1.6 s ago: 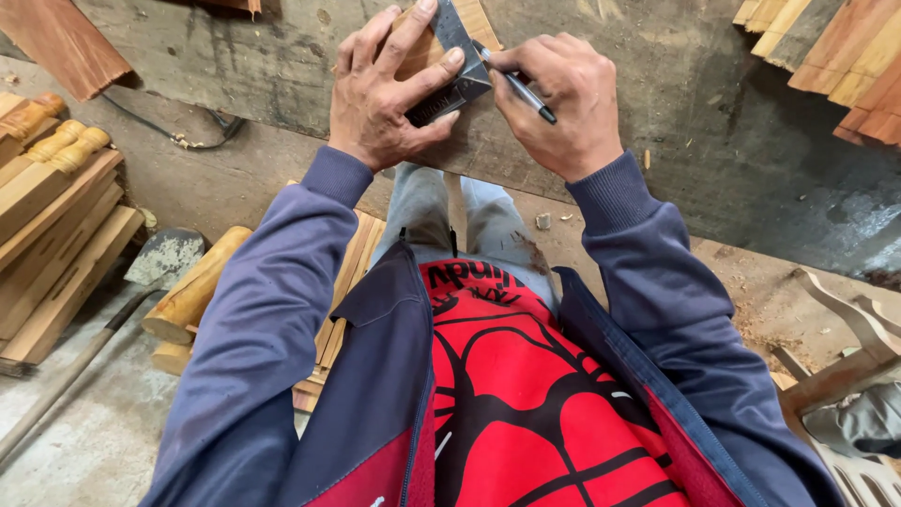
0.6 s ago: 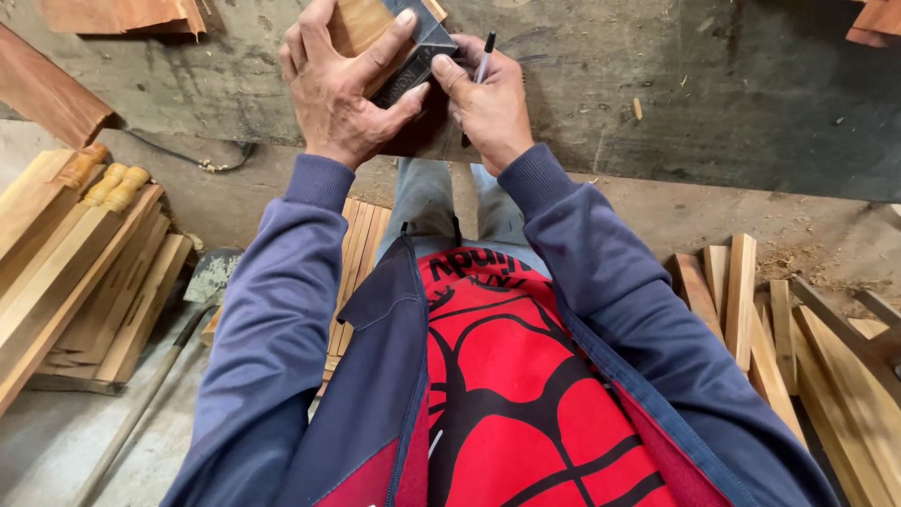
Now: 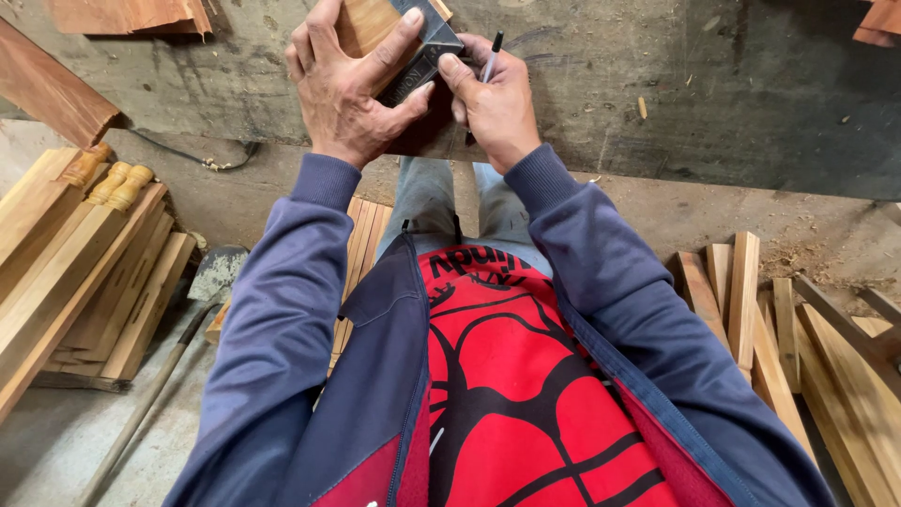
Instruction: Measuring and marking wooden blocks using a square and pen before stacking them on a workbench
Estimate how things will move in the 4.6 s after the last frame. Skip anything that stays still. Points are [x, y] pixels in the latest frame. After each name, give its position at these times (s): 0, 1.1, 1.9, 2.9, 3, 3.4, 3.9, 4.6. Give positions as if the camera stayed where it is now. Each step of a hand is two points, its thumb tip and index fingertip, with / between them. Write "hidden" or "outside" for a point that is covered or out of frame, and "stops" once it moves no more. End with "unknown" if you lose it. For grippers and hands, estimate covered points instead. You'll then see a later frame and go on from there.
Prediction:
metal try square with black handle: [434, 37] [401, 11] [721, 167] outside outside outside outside outside
silver and black pen: [486, 73] [472, 36] [759, 330] outside outside outside outside outside
tan wooden block: [374, 25] [369, 17] [389, 20] [359, 5] [364, 7] [377, 15] stops
left hand: [434, 78]/[413, 15] [423, 77]/[411, 12] [453, 111]/[375, 18] outside outside outside outside outside
right hand: [443, 58]/[441, 48] [464, 39]/[464, 30] [697, 254]/[750, 258] outside outside outside outside outside

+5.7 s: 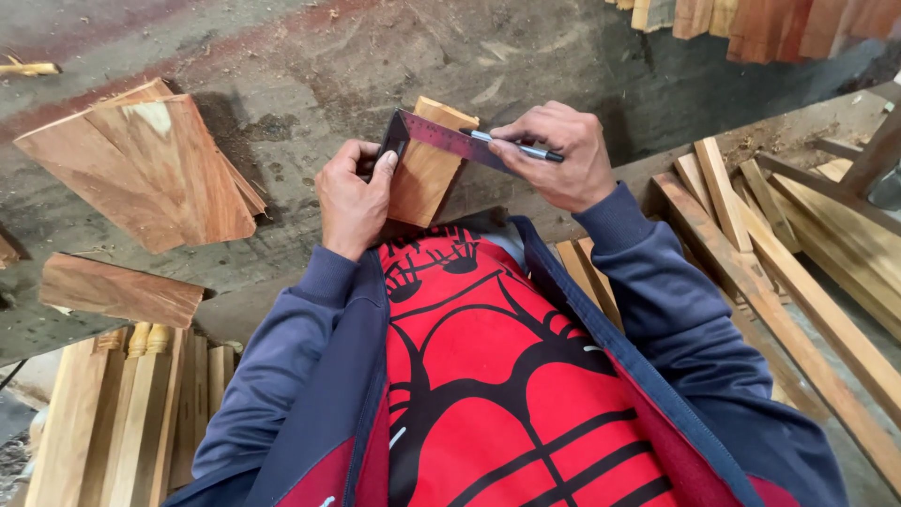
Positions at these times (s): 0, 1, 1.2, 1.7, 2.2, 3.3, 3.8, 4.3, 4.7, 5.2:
metal try square with black handle: [436, 137] [453, 140] [456, 141] [443, 131] [346, 20] stops
silver and black pen: [514, 145] [455, 183] [451, 183] [447, 179] [569, 212] [708, 191] [671, 157] [569, 206] [517, 218] [502, 211]
tan wooden block: [428, 163] [427, 163] [426, 163] [418, 159] [422, 178] outside stops
left hand: [389, 155]/[383, 152] [395, 153]/[391, 151] [394, 154]/[391, 154] [386, 151]/[385, 152] [446, 201]/[400, 175] outside unknown
right hand: [493, 141]/[496, 137] [441, 181]/[460, 191] [443, 179]/[463, 193] [439, 185]/[461, 198] [569, 223]/[571, 225] [713, 205]/[713, 209] [699, 185]/[677, 169] [579, 231]/[576, 218] [514, 242]/[508, 232] [488, 240]/[483, 229]

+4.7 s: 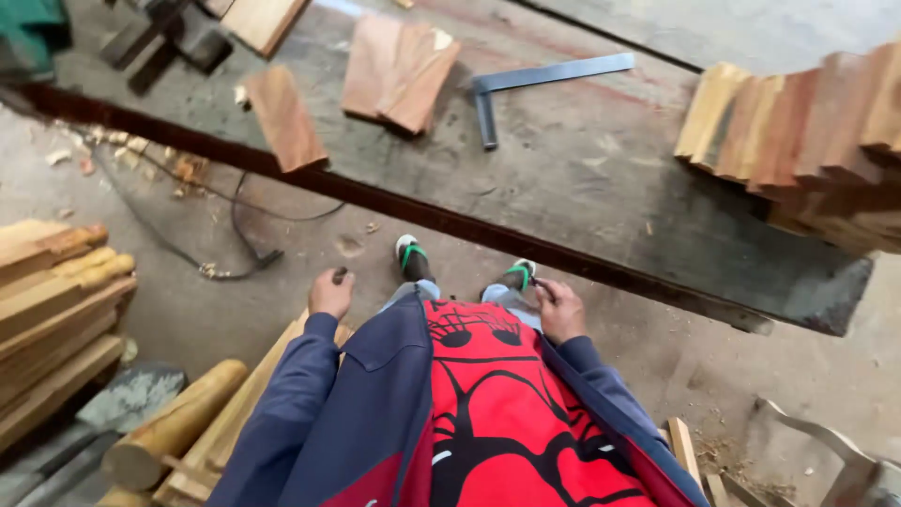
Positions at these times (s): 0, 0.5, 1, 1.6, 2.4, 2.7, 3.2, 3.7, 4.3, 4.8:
silver and black pen: [541, 287] [542, 245] [599, 112] [611, 121] stops
reddish-orange wooden block: [284, 118] [284, 118] [280, 119] [439, 147] [458, 136] [467, 138] [485, 154] [537, 209] [587, 196] [560, 192]
reddish wooden block with pale patch: [420, 77] [420, 77] [420, 77] [420, 77] [420, 77] [420, 77] [420, 77] [420, 77] [468, 114] [517, 166]
left hand: [353, 274]/[345, 271] [339, 279]/[327, 281] [325, 145]/[267, 142] [381, 150]/[419, 159] [415, 126]/[421, 102] [421, 120]/[422, 101] [443, 134]/[413, 151] [506, 181]/[502, 144] [464, 118]/[440, 125] [494, 112]/[489, 128]
right hand: [537, 289]/[536, 280] [535, 243]/[535, 234] [593, 119]/[596, 111] [477, 113]/[497, 83] [479, 155]/[507, 134] [489, 163]/[515, 143] [518, 161]/[536, 156] [552, 223]/[570, 210] [613, 223]/[637, 161] [670, 114]/[663, 95]

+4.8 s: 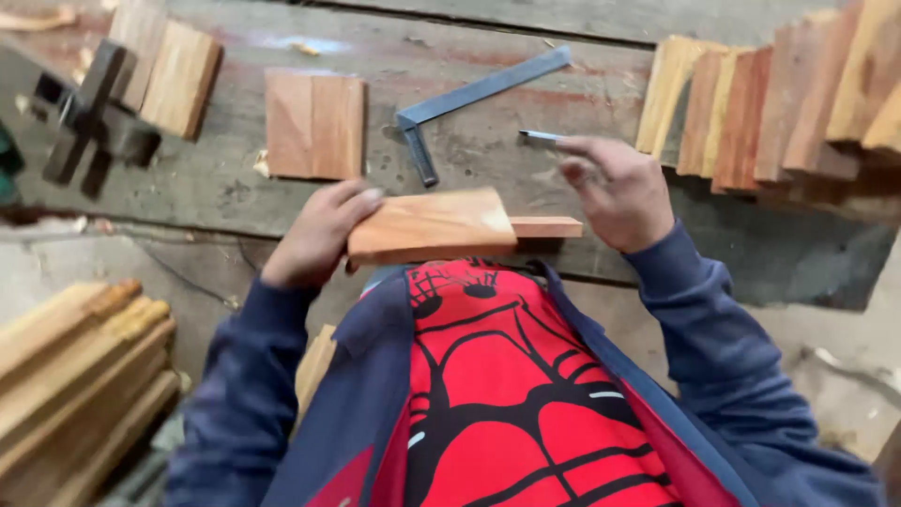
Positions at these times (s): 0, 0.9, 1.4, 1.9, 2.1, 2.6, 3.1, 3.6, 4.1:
reddish wooden block with pale patch: [429, 227] [519, 208] [520, 221] [538, 171] [571, 148] [573, 138] [575, 180] [559, 196] [573, 197]
left hand: [381, 192]/[379, 209] [446, 132]/[415, 27] [466, 74]/[517, 104] [476, 131]/[464, 83] [534, 168]/[544, 136] [508, 130]/[529, 142] [521, 163]/[539, 176] [501, 140]/[523, 130] [509, 123]/[531, 144]
right hand: [561, 171]/[557, 145] [524, 173]/[493, 218] [528, 186]/[495, 227] [549, 155]/[512, 175] [596, 137]/[564, 126] [590, 127]/[552, 134] [595, 178]/[570, 174] [586, 194]/[577, 214] [600, 197]/[598, 210]

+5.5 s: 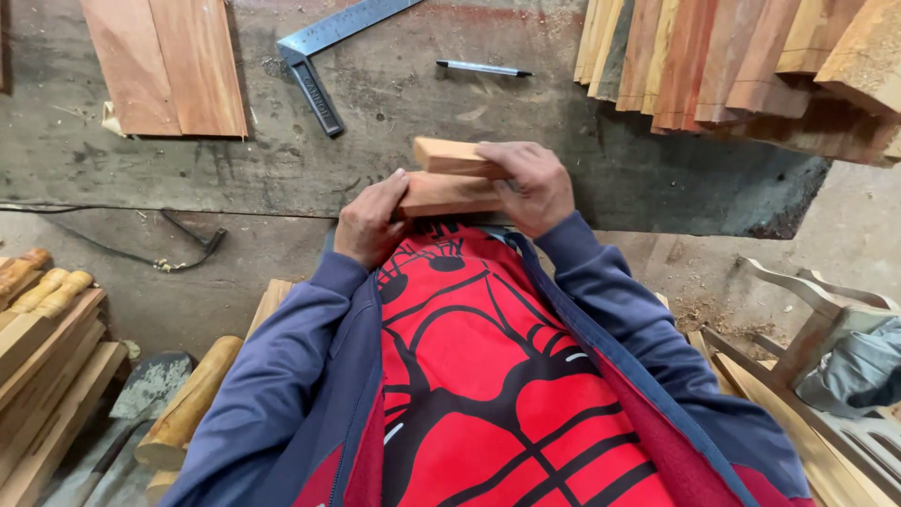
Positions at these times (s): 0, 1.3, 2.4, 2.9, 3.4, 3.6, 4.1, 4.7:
silver and black pen: [483, 68] [483, 68] [483, 68] [558, 128] [510, 167] [517, 163] [510, 177] [494, 166]
reddish-orange wooden block: [450, 196] [458, 201] [463, 165] [453, 166] stops
reddish wooden block with pale patch: [462, 156] [460, 175] [463, 145] [456, 145] [456, 143] [454, 143] [460, 118] [461, 121]
left hand: [411, 215]/[409, 179] [415, 144]/[410, 169] [396, 180]/[425, 119] [420, 187]/[407, 132] [418, 175]/[437, 146] [417, 173]/[435, 144] [396, 170]/[430, 97] [394, 167]/[434, 106]
right hand: [494, 184]/[478, 152] [493, 162]/[488, 187] [513, 79]/[519, 34] [510, 125]/[523, 123] [483, 160]/[476, 154] [488, 154]/[481, 148] [491, 167]/[484, 156] [479, 165]/[478, 159]

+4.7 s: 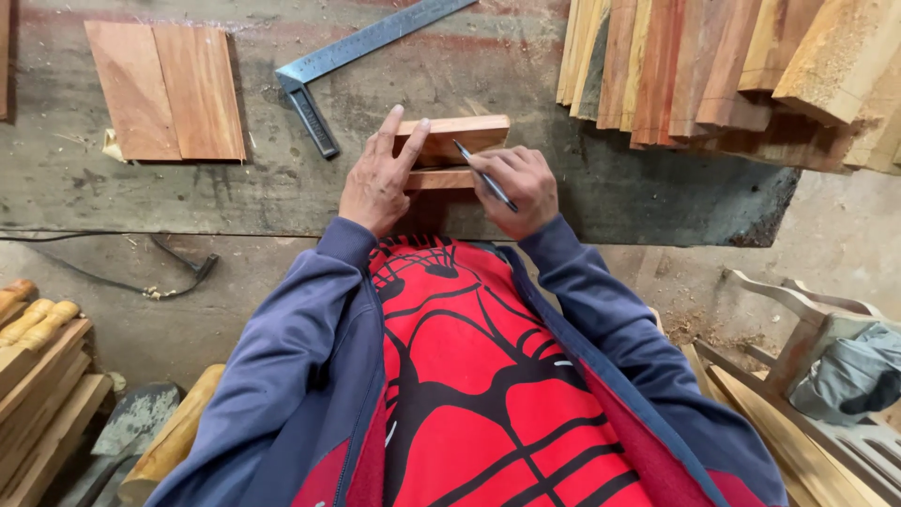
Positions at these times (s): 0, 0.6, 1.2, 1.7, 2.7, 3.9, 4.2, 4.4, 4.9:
silver and black pen: [486, 176] [504, 201] [545, 190] [517, 206] hidden [293, 189] [321, 213] [343, 223] [184, 155]
reddish-orange wooden block: [443, 179] [443, 179] [452, 189] [453, 191] [439, 150] stops
reddish wooden block with pale patch: [452, 137] [452, 139] [454, 143] [453, 162] [442, 129] stops
pinkish-brown wooden block: [132, 90] [132, 90] [132, 90] [132, 90] [118, 80] [267, 162] [287, 192] [310, 192] [149, 150]
orange-brown wooden block: [198, 93] [198, 93] [198, 93] [198, 93] [198, 93] [198, 93] [193, 74] [160, 108] [131, 186]
left hand: [389, 182]/[427, 122] [392, 182]/[426, 126] [404, 185]/[416, 172] [407, 201]/[415, 138] [184, 107]/[79, 112] [113, 213]/[66, 160] [235, 117]/[130, 71] [163, 128]/[135, 99] [64, 165]/[91, 157]
right hand: [471, 176]/[470, 170] [479, 194]/[477, 190] [507, 200]/[485, 179] [499, 195]/[510, 172] [457, 169]/[498, 113] [308, 176]/[304, 177] [330, 187]/[334, 189] [351, 192]/[352, 195] [183, 155]/[205, 140]

